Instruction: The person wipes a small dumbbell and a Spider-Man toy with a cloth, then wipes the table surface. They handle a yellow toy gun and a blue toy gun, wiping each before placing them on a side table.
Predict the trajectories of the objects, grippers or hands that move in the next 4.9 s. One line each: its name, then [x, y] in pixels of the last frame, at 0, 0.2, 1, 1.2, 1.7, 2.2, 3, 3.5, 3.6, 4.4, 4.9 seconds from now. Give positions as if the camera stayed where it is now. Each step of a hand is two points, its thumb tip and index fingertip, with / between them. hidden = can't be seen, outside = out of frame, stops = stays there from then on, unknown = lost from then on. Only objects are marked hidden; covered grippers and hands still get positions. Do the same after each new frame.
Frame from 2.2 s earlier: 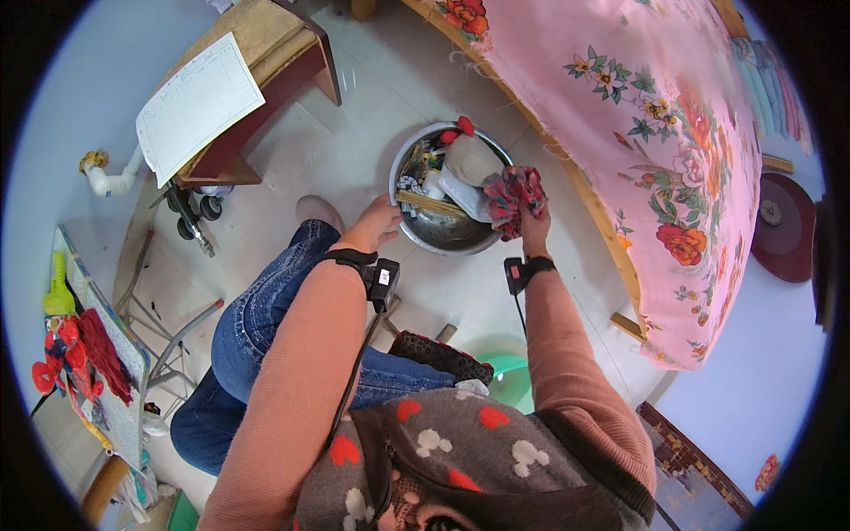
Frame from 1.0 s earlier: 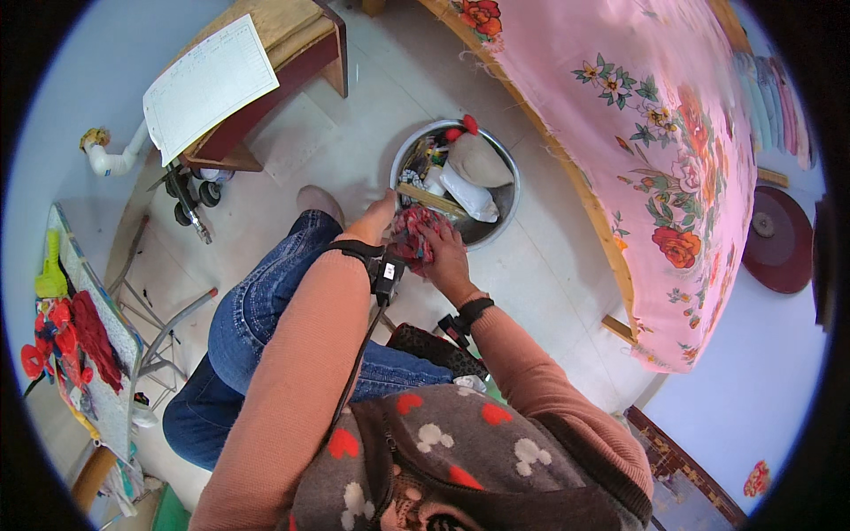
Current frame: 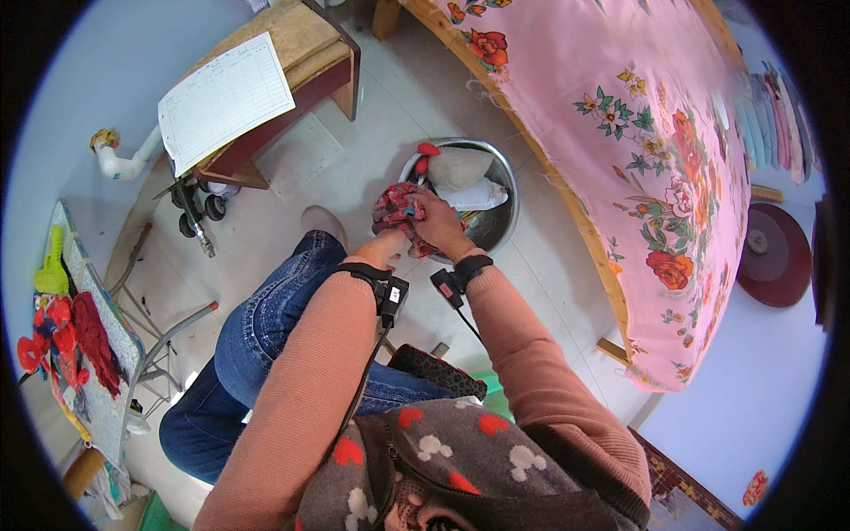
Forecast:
red patterned cloth: [400, 212] [424, 164] [429, 151] [475, 150] [514, 218] [483, 260] [412, 244] [410, 222] [401, 199] [392, 159] [399, 164]
metal basin of odds and ends: [460, 198] [459, 199] [457, 197] [456, 196] [455, 197] [458, 209] [464, 207] [464, 207] [467, 207] [463, 122] [430, 37]
left hand: [401, 236]/[397, 233] [405, 231]/[399, 219] [414, 240]/[413, 225] [412, 239]/[413, 225] [416, 237]/[417, 227] [410, 236]/[409, 226] [415, 210]/[427, 223] [418, 203]/[417, 196] [396, 178]/[392, 167] [364, 132]/[374, 132] [380, 139]/[381, 133]
right hand: [414, 218]/[407, 195] [441, 166]/[439, 137] [447, 138]/[439, 117] [491, 146]/[492, 131] [530, 215]/[533, 210] [494, 264]/[501, 258] [417, 249]/[418, 219] [429, 238]/[442, 207] [445, 237]/[445, 224] [465, 170]/[460, 164] [427, 146]/[405, 142]

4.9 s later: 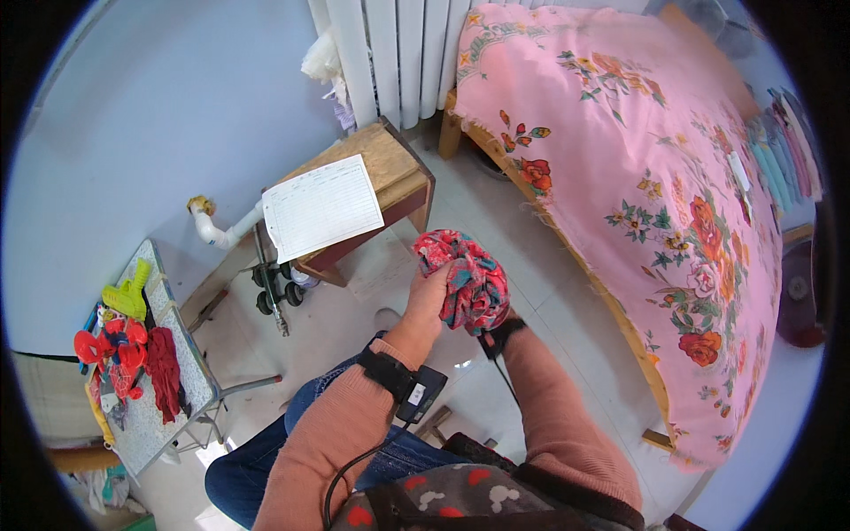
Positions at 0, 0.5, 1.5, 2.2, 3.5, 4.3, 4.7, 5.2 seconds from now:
red patterned cloth: [465, 277] [480, 267] [417, 133] [312, 195] [375, 265] [413, 234] [401, 258] [304, 234]
white printed form sheet: [321, 206] [321, 206] [301, 216] [233, 236] [217, 247] [229, 237] [317, 207] [300, 200]
left hand: [451, 256]/[451, 251] [484, 253]/[468, 240] [266, 231]/[265, 245] [214, 281]/[207, 276] [207, 294]/[198, 280] [214, 289]/[206, 273] [288, 243]/[279, 222] [310, 237]/[313, 218]
right hand: [487, 261]/[468, 257] [491, 279]/[473, 264] [430, 145]/[439, 119] [339, 221]/[318, 189] [411, 267]/[383, 249] [408, 243]/[419, 218] [420, 252]/[426, 220] [348, 246]/[306, 226]

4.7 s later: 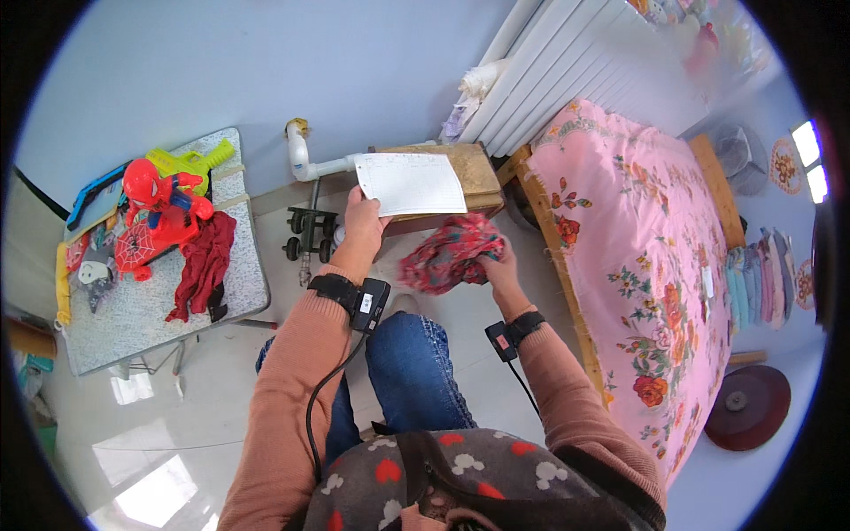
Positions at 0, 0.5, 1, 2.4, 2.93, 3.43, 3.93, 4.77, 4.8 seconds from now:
red patterned cloth: [454, 252] [411, 198] [496, 193] [436, 321] [438, 347] [435, 341] [436, 346] [475, 362] [479, 362]
white printed form sheet: [412, 183] [397, 171] [427, 164] [378, 148] stops
second white printed form sheet: [404, 258] [404, 258] [404, 258] [404, 258] [404, 258] [406, 263] [416, 266] [441, 165] [438, 166]
left hand: [378, 200]/[372, 179] [397, 204]/[401, 190] [418, 183]/[409, 169] [341, 314]/[338, 308] [391, 285]/[366, 280] [374, 280]/[360, 274] [393, 289]/[389, 290] [403, 174]/[397, 165] [398, 174]/[391, 165]
right hand: [473, 253]/[485, 231] [439, 223]/[422, 192] [498, 209]/[516, 188] [442, 334]/[452, 319] [441, 371]/[452, 355] [435, 366]/[444, 354] [434, 370]/[444, 357] [465, 377]/[474, 364] [468, 378]/[477, 364]

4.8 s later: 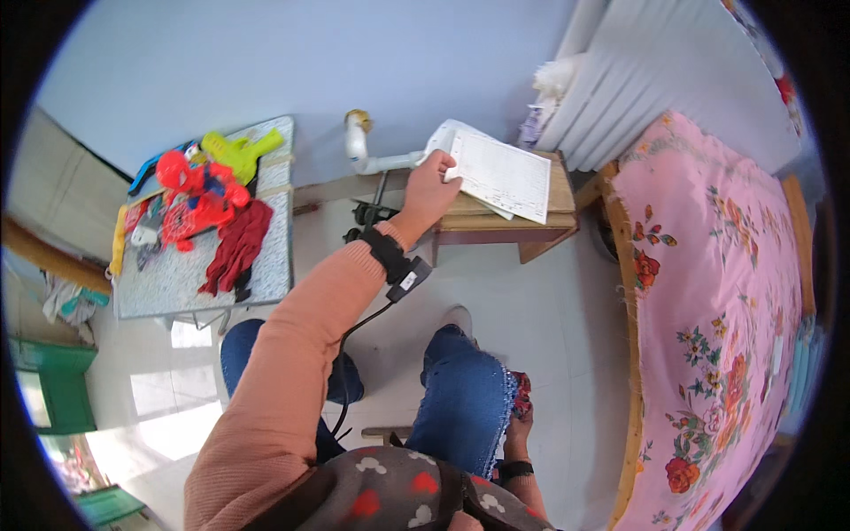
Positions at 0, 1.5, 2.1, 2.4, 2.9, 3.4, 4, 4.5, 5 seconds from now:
red patterned cloth: [521, 394] [546, 334] [376, 291] [357, 308] [345, 257] [388, 305] [323, 307] [343, 317] [346, 345]
second white printed form sheet: [501, 174] [487, 195] stops
dark wheeled toy cannon: [371, 216] [378, 294] [383, 338] [380, 355] [383, 333] [385, 341] [379, 335] [379, 329] [380, 323]
left hand: [458, 178]/[452, 167] [391, 321]/[387, 321] [376, 323]/[387, 321] [344, 310]/[370, 308] [350, 276]/[334, 254] [366, 322]/[373, 298] [325, 315]/[326, 300] [348, 329]/[353, 326] [357, 358]/[361, 346]
right hand: [504, 408]/[518, 395] [554, 357]/[566, 341] [388, 307]/[408, 285] [359, 332]/[367, 304] [358, 358]/[367, 344] [364, 367]/[371, 354] [363, 362]/[366, 348] [362, 356]/[368, 342] [360, 346]/[365, 335]

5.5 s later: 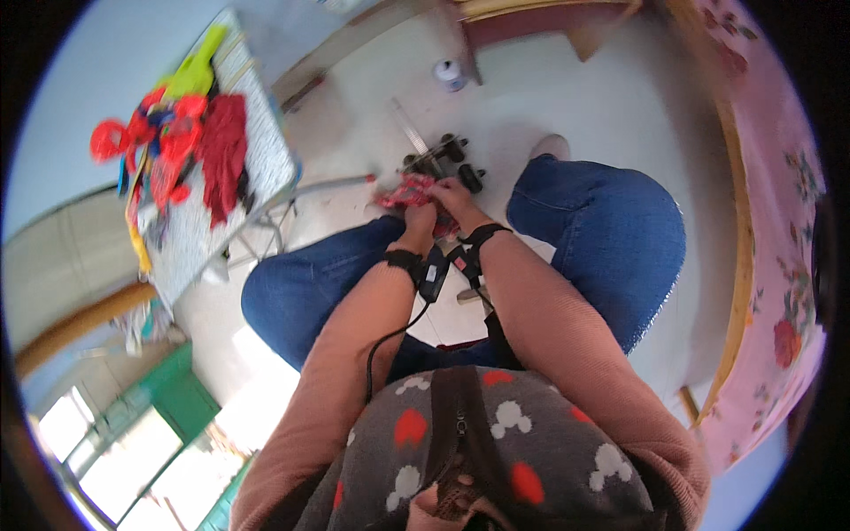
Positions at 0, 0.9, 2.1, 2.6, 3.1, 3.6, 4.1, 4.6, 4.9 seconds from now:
red patterned cloth: [413, 196] [393, 191] [411, 81] [488, 137] [467, 149] [465, 150] [458, 157] [463, 164] [482, 174]
dark wheeled toy cannon: [440, 163] [439, 171] [428, 167] [434, 161] [430, 161] [436, 190] [434, 188] [437, 176] [442, 173]
left hand: [434, 198]/[436, 192] [387, 186]/[387, 181] [446, 176]/[430, 159] [448, 190]/[438, 180] [447, 175]/[444, 171] [440, 171]/[436, 159] [439, 217]/[439, 212] [449, 216]/[450, 216] [454, 211]/[447, 205]
right hand: [424, 187]/[433, 186] [422, 196]/[427, 183] [443, 86]/[444, 74] [471, 150]/[490, 132] [465, 179]/[467, 160] [466, 165]/[468, 149] [462, 167]/[468, 146] [465, 174]/[469, 155] [483, 185]/[496, 169]

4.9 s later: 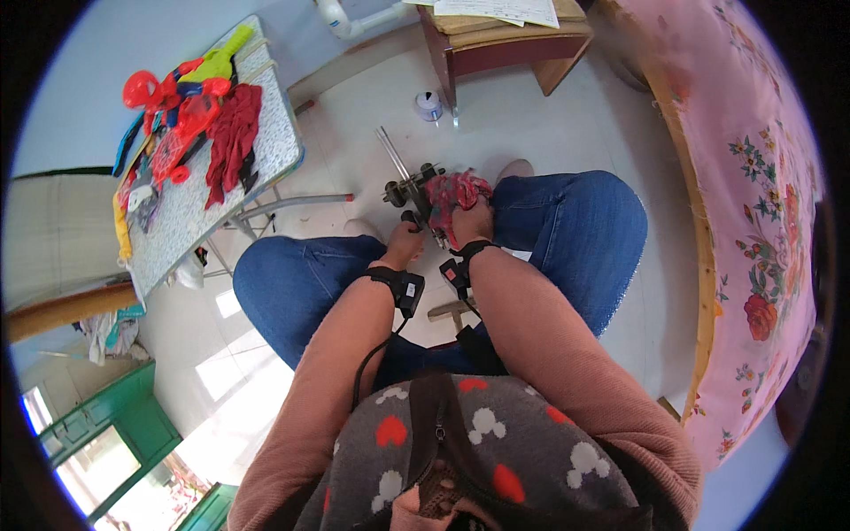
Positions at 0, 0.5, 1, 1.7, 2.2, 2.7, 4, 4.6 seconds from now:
red patterned cloth: [454, 196] [447, 187] [447, 198] [441, 190] [437, 197] [443, 190] [439, 194] [448, 170]
dark wheeled toy cannon: [417, 196] [415, 206] [411, 203] [404, 164] [394, 180] [388, 157] [383, 109] [384, 103]
left hand: [427, 233]/[420, 229] [443, 244]/[431, 223] [429, 231]/[418, 216] [401, 196]/[391, 180] [394, 212]/[383, 199] [394, 183]/[383, 174] [384, 131]/[374, 127] [441, 129]/[439, 105]
right hand: [455, 207]/[467, 193] [442, 210]/[451, 193] [443, 210]/[446, 202] [438, 200]/[446, 193] [440, 207]/[449, 200] [444, 209]/[456, 202] [442, 214]/[453, 209] [446, 177]/[455, 171]

